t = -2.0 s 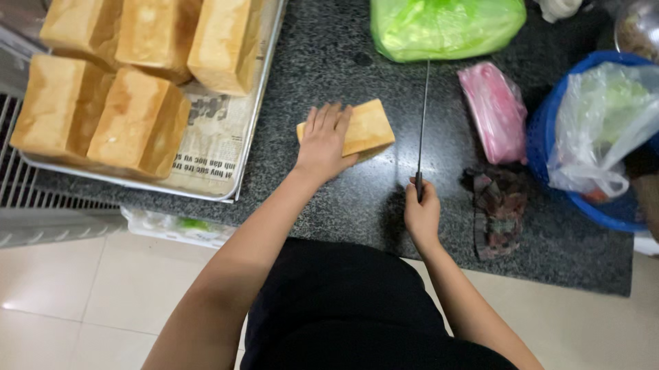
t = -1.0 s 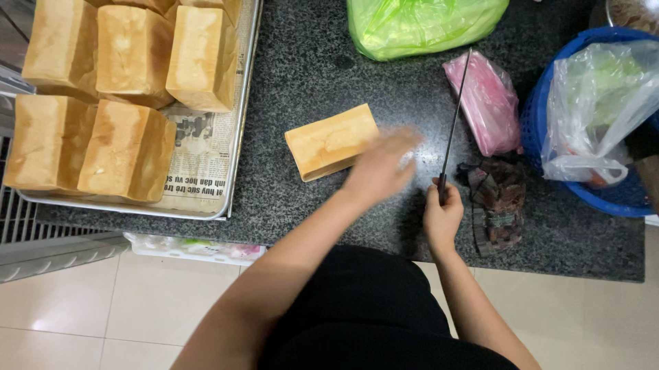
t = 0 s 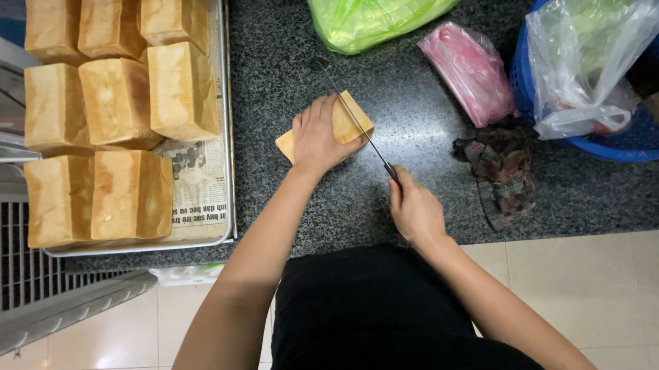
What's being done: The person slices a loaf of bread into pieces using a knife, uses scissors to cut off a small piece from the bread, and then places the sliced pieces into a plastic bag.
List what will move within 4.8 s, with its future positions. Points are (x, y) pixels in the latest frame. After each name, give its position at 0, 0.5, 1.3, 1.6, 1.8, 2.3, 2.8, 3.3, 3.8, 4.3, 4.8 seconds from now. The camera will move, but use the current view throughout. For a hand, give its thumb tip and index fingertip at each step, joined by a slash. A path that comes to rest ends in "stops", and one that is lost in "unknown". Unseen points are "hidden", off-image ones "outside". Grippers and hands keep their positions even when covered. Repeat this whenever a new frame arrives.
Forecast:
long knife with black handle: (359, 125) (376, 149) (366, 134) (353, 114) (365, 132) (364, 136) (377, 158) (376, 156) (363, 140) (364, 140) (380, 164)
right hand: (391, 182)/(395, 168) (399, 190)/(404, 177) (393, 176)/(397, 165) (374, 153)/(379, 146) (390, 172)/(394, 161) (374, 157)/(379, 153) (396, 194)/(402, 183) (394, 193)/(404, 190) (378, 166)/(386, 165) (378, 166)/(387, 166) (403, 200)/(412, 199)

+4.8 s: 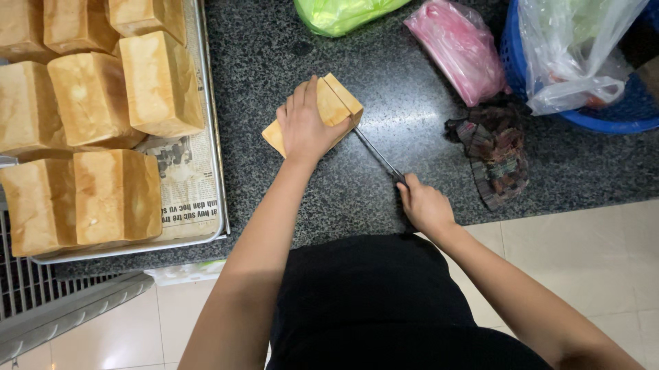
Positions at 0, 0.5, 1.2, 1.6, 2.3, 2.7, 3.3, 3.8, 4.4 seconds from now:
long knife with black handle: (374, 150) (353, 122) (356, 136) (352, 131) (350, 127) (337, 115) (354, 135) (363, 148) (351, 135)
left hand: (349, 122)/(313, 76) (340, 130)/(308, 82) (340, 129)/(307, 83) (339, 130)/(307, 83) (337, 128)/(306, 82) (338, 130)/(306, 82) (339, 130)/(307, 83) (338, 127)/(306, 83) (337, 124)/(303, 80)
right hand: (399, 186)/(408, 184) (385, 169)/(396, 166) (390, 184)/(399, 182) (383, 175)/(393, 174) (383, 173)/(393, 172) (362, 149)/(370, 147) (384, 174)/(391, 167) (388, 189)/(397, 184) (374, 169)/(382, 167)

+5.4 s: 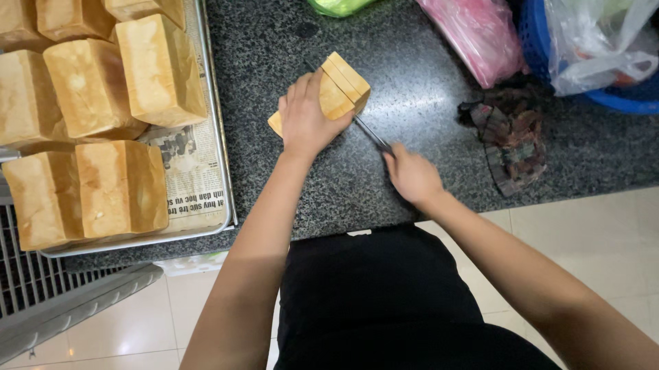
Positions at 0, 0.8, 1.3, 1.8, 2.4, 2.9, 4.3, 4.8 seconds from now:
long knife with black handle: (360, 123) (355, 101) (364, 126) (359, 120) (371, 135) (350, 113) (354, 127) (353, 124)
right hand: (386, 155)/(395, 151) (395, 158)/(403, 156) (399, 173)/(409, 172) (395, 167)/(405, 165) (402, 177)/(412, 172) (366, 138)/(376, 137) (374, 156)/(383, 153) (371, 148)/(381, 147)

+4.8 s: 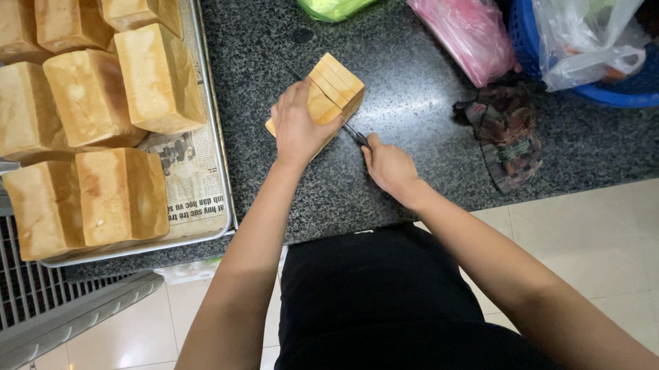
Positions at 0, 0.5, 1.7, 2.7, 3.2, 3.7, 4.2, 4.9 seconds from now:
long knife with black handle: (346, 126) (363, 136) (355, 135) (333, 110) (359, 136) (373, 151) (357, 137) (360, 142)
right hand: (365, 149)/(375, 148) (393, 175)/(402, 175) (397, 187)/(397, 169) (359, 141)/(357, 123) (388, 175)/(388, 155) (404, 190)/(403, 169) (385, 171)/(385, 152) (392, 178)/(391, 161)

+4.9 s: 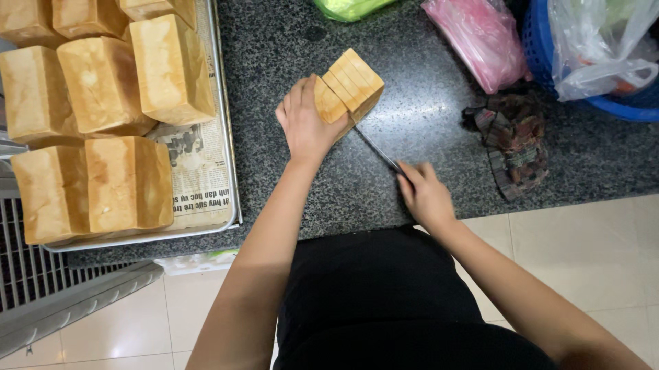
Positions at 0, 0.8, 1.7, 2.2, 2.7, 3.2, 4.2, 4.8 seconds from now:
long knife with black handle: (371, 143) (366, 137) (362, 140) (345, 122) (350, 124) (368, 148) (363, 141) (368, 127)
right hand: (400, 180)/(400, 163) (404, 187)/(405, 169) (398, 187)/(399, 170) (364, 149)/(364, 134) (365, 148)/(365, 133) (393, 184)/(394, 169) (385, 170)/(385, 156) (401, 171)/(404, 156)

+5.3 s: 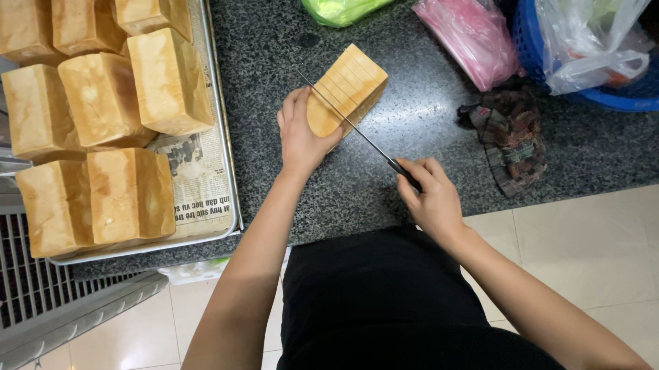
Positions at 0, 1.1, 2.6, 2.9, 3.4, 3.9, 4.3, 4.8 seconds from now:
long knife with black handle: (360, 134) (369, 145) (353, 134) (362, 144) (353, 138) (350, 133) (366, 152) (354, 135)
right hand: (398, 177)/(398, 160) (403, 185)/(404, 168) (372, 159)/(371, 143) (395, 183)/(395, 166) (371, 160)/(371, 145) (366, 155)/(367, 141) (398, 185)/(400, 172) (392, 181)/(392, 164)

